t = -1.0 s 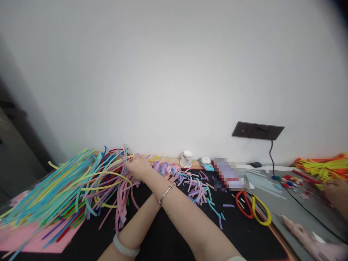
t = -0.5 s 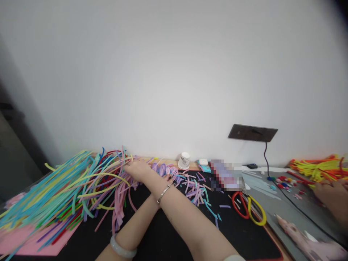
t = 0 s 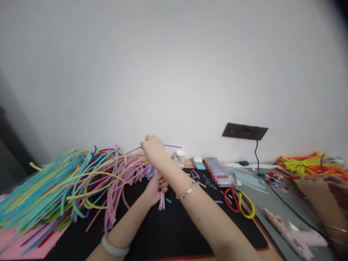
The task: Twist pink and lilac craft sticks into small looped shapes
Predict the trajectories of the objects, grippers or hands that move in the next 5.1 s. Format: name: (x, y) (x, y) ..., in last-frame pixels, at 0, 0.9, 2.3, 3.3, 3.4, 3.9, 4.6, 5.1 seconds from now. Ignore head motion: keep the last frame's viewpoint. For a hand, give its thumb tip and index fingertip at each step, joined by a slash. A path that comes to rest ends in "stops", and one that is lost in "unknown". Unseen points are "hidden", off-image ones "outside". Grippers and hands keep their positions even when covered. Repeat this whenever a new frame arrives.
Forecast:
bunch of pink pipe cleaners: (162, 196) (163, 186) (176, 178) (175, 178) (176, 179) (173, 174) (185, 189) (180, 180)
lilac pipe cleaner: (163, 145) (183, 177) (181, 175) (179, 176) (179, 176) (182, 189) (186, 202) (182, 187)
left hand: (167, 169)/(164, 177) (161, 164)/(161, 179) (177, 177)/(181, 173) (174, 178)/(176, 184) (175, 178)/(177, 184) (173, 174)/(173, 182) (186, 188)/(181, 198) (181, 179)/(176, 190)
right hand: (145, 146)/(144, 149) (197, 187)/(201, 195) (186, 184)/(186, 191) (186, 184)/(181, 190) (186, 184)/(182, 190) (190, 198)/(183, 180) (185, 173)/(188, 178) (184, 186)/(184, 177)

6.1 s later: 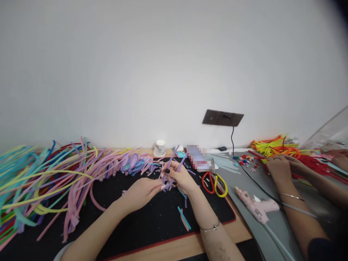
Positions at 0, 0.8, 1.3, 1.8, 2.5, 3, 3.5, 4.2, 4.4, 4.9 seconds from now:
bunch of pink pipe cleaners: (162, 186) (122, 192) (119, 191) (119, 187) (118, 190) (117, 192) (116, 193) (114, 194) (115, 192) (116, 192)
left hand: (162, 186)/(157, 194) (158, 178)/(156, 185) (154, 174)/(152, 178) (152, 173)/(153, 176) (150, 177)/(158, 180) (153, 174)/(153, 179) unknown
right hand: (166, 169)/(165, 169) (176, 157)/(175, 168) (181, 154)/(182, 169) (185, 152)/(187, 169) (182, 156)/(184, 170) (177, 158)/(173, 162) (165, 166)/(163, 176) (162, 169)/(162, 172) (161, 173)/(159, 172) (159, 173)/(158, 175)

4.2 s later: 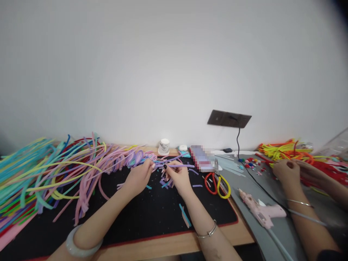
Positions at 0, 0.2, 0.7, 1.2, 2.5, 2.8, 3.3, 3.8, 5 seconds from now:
bunch of pink pipe cleaners: (120, 186) (121, 184) (123, 184) (124, 182) (117, 183) (133, 193) (135, 200) (135, 199) (161, 174)
lilac pipe cleaner: (171, 166) (171, 168) (171, 164) (170, 159) (153, 151) (173, 169) (181, 175) (180, 179) (182, 173)
left hand: (152, 165)/(152, 169) (154, 168)/(154, 172) (154, 170)/(155, 174) (155, 171)/(157, 175) (147, 161)/(147, 163) (156, 166)/(153, 174) (164, 177)/(156, 181) (163, 174)/(155, 178) (162, 169)/(160, 180)
right hand: (165, 166)/(165, 169) (164, 170)/(162, 169) (162, 170)/(162, 172) (162, 169)/(163, 176) (174, 165)/(175, 157) (161, 176)/(163, 167) (162, 172)/(165, 181) (164, 171)/(168, 178) (165, 167)/(170, 174)

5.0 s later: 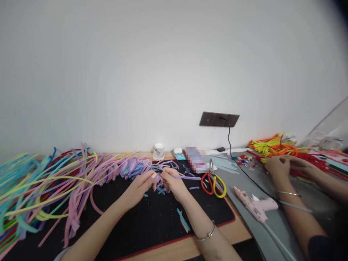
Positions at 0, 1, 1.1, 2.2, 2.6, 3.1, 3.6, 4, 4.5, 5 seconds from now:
bunch of pink pipe cleaners: (156, 181) (139, 217) (141, 217) (150, 211) (162, 194) (159, 198) (154, 201) (155, 200) (154, 200) (158, 200)
lilac pipe cleaner: (177, 177) (178, 181) (178, 181) (175, 179) (152, 166) stops
left hand: (156, 175)/(156, 186) (159, 184)/(156, 190) (160, 185)/(156, 190) (161, 181)/(154, 186) (156, 173)/(154, 177) stops
right hand: (159, 173)/(165, 179) (157, 176)/(162, 183) (156, 177)/(163, 184) (158, 175)/(162, 181) (155, 178)/(160, 182) (156, 181)/(160, 184) (154, 180)/(158, 183) (155, 182)/(157, 182) (156, 184)/(154, 184) (154, 182)/(158, 188)

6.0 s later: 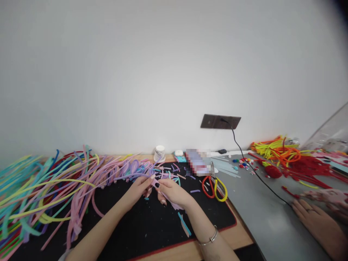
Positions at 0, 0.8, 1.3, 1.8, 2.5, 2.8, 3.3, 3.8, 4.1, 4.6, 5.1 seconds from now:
bunch of pink pipe cleaners: (163, 193) (167, 198) (152, 184) (160, 175) (170, 177) (172, 178) (172, 180) (165, 179) (162, 220) (158, 214) (161, 210)
lilac pipe cleaner: (151, 172) (149, 175) (136, 170) (130, 177) (149, 186) (147, 185) (142, 180) (141, 170) (157, 178) (161, 177) (160, 177)
left hand: (156, 175)/(151, 189) (156, 179)/(147, 189) (146, 169)/(139, 184) (149, 171)/(141, 183) (162, 181)/(158, 191) (161, 179)/(158, 190) (155, 175)/(151, 188) (149, 171)/(148, 179) (156, 188)/(150, 199) (160, 186)/(157, 189) (159, 183)/(156, 186)
right hand: (155, 184)/(159, 192) (154, 190)/(161, 196) (157, 193)/(165, 199) (170, 174)/(172, 180) (162, 175)/(166, 183) (162, 177)/(167, 184) (162, 176)/(166, 184) (157, 186)/(159, 181) (163, 180)/(159, 177) (164, 174)/(165, 176) (160, 177)/(162, 178)

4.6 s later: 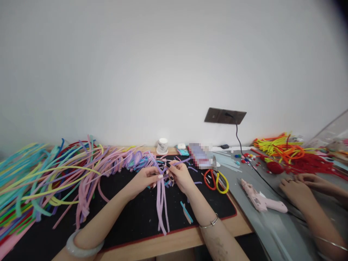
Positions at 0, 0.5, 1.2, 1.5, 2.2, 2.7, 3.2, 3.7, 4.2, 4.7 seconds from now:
bunch of pink pipe cleaners: (162, 202) (165, 199) (172, 189) (173, 189) (174, 192) (173, 192) (173, 192) (167, 196) (165, 189) (165, 189)
lilac pipe cleaner: (165, 168) (164, 168) (155, 165) (155, 166) (153, 167) (155, 167) (155, 167) (156, 165) (151, 161) (151, 160)
left hand: (164, 176)/(160, 179) (162, 173)/(160, 177) (160, 170)/(156, 175) (159, 170)/(155, 175) (159, 172)/(155, 178) (158, 167)/(155, 177) (160, 169)/(155, 177) (161, 172)/(152, 181) (156, 169)/(148, 177) (157, 168)/(149, 177)
right hand: (168, 165)/(169, 167) (164, 167)/(166, 169) (159, 178)/(164, 185) (160, 177)/(167, 183) (158, 182)/(163, 188) (160, 180)/(164, 186) (157, 177)/(160, 186) (166, 171)/(159, 168) (164, 174)/(162, 179) (162, 173)/(164, 181)

